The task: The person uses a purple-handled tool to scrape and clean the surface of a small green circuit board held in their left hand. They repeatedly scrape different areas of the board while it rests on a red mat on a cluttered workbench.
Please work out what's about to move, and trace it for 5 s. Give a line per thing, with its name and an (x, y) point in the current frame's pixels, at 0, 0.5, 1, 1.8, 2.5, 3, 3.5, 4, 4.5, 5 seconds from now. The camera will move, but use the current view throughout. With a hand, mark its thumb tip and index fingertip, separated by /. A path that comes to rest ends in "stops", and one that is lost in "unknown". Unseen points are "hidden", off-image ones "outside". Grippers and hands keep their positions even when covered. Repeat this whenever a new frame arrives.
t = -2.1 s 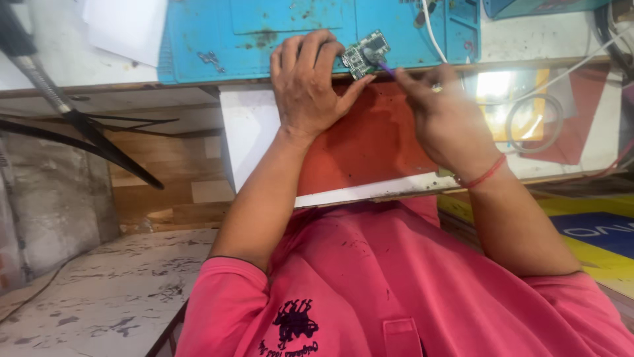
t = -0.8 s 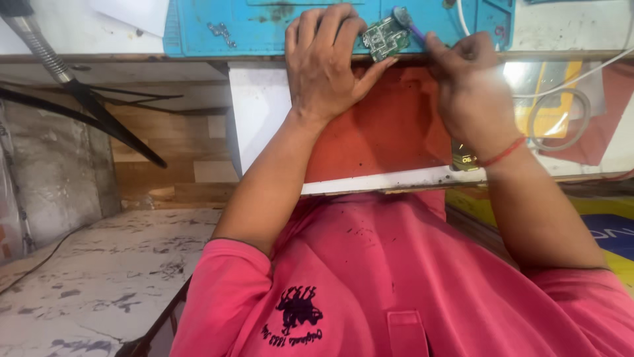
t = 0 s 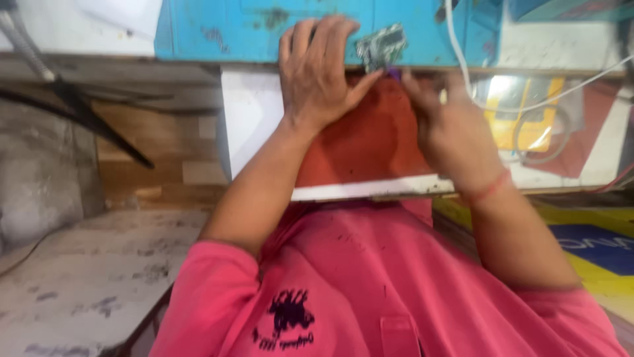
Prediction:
small green circuit board: (381, 47) (386, 51) (387, 43) (384, 40) (390, 43) (391, 48) (393, 52) (395, 47) stops
purple-handled brush: (395, 74) (391, 80) (380, 95) (415, 48) (394, 70) (419, 67) (406, 75) (416, 69) (405, 72) (415, 67)
left hand: (378, 69)/(351, 26) (383, 72)/(357, 41) (383, 70)/(357, 36) (383, 70)/(357, 40) (387, 68)/(358, 36) (391, 67)/(358, 36) (393, 71)/(361, 41) stops
right hand: (413, 95)/(397, 63) (422, 103)/(408, 78) (408, 119)/(392, 86) (425, 88)/(410, 54) (424, 93)/(405, 62) (436, 87)/(421, 53) (436, 95)/(418, 66) (432, 95)/(420, 67) (431, 92)/(415, 64) (428, 86)/(412, 59)

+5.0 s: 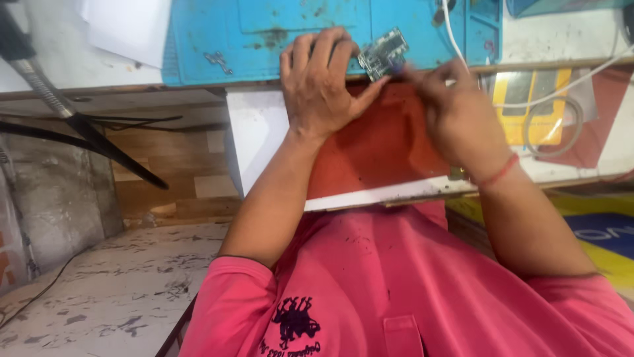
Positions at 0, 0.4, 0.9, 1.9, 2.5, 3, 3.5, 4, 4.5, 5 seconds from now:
purple-handled brush: (407, 73) (402, 71) (393, 81) (384, 85) (408, 51) (415, 59) (408, 60) (382, 64) (387, 63) (390, 79)
right hand: (421, 91)/(403, 66) (422, 96)/(405, 68) (421, 109)/(404, 77) (418, 101)/(397, 75) (421, 91)/(404, 60) (430, 103)/(414, 77) (423, 102)/(407, 75) (410, 98)/(387, 64) (412, 90)/(396, 60) (416, 109)/(401, 69)

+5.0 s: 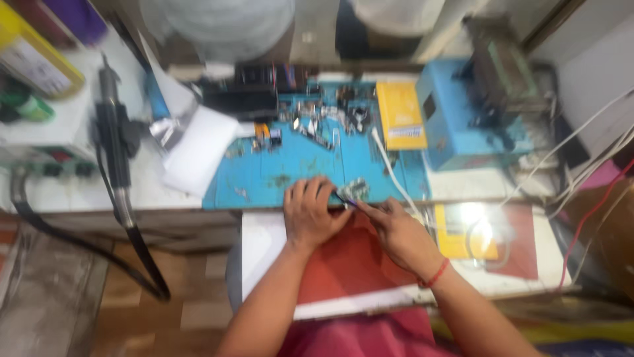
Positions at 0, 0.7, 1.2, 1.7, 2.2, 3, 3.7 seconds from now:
small green circuit board: (354, 191) (349, 196) (345, 194) (339, 194) stops
purple-handled brush: (354, 203) (355, 207) (366, 201) (362, 197) (357, 194) stops
right hand: (373, 223)/(360, 197) (371, 224)/(357, 200) (380, 219)/(372, 198) (419, 215)/(411, 195) (373, 216)/(359, 197) (375, 212)/(359, 195) (374, 219)/(359, 200)

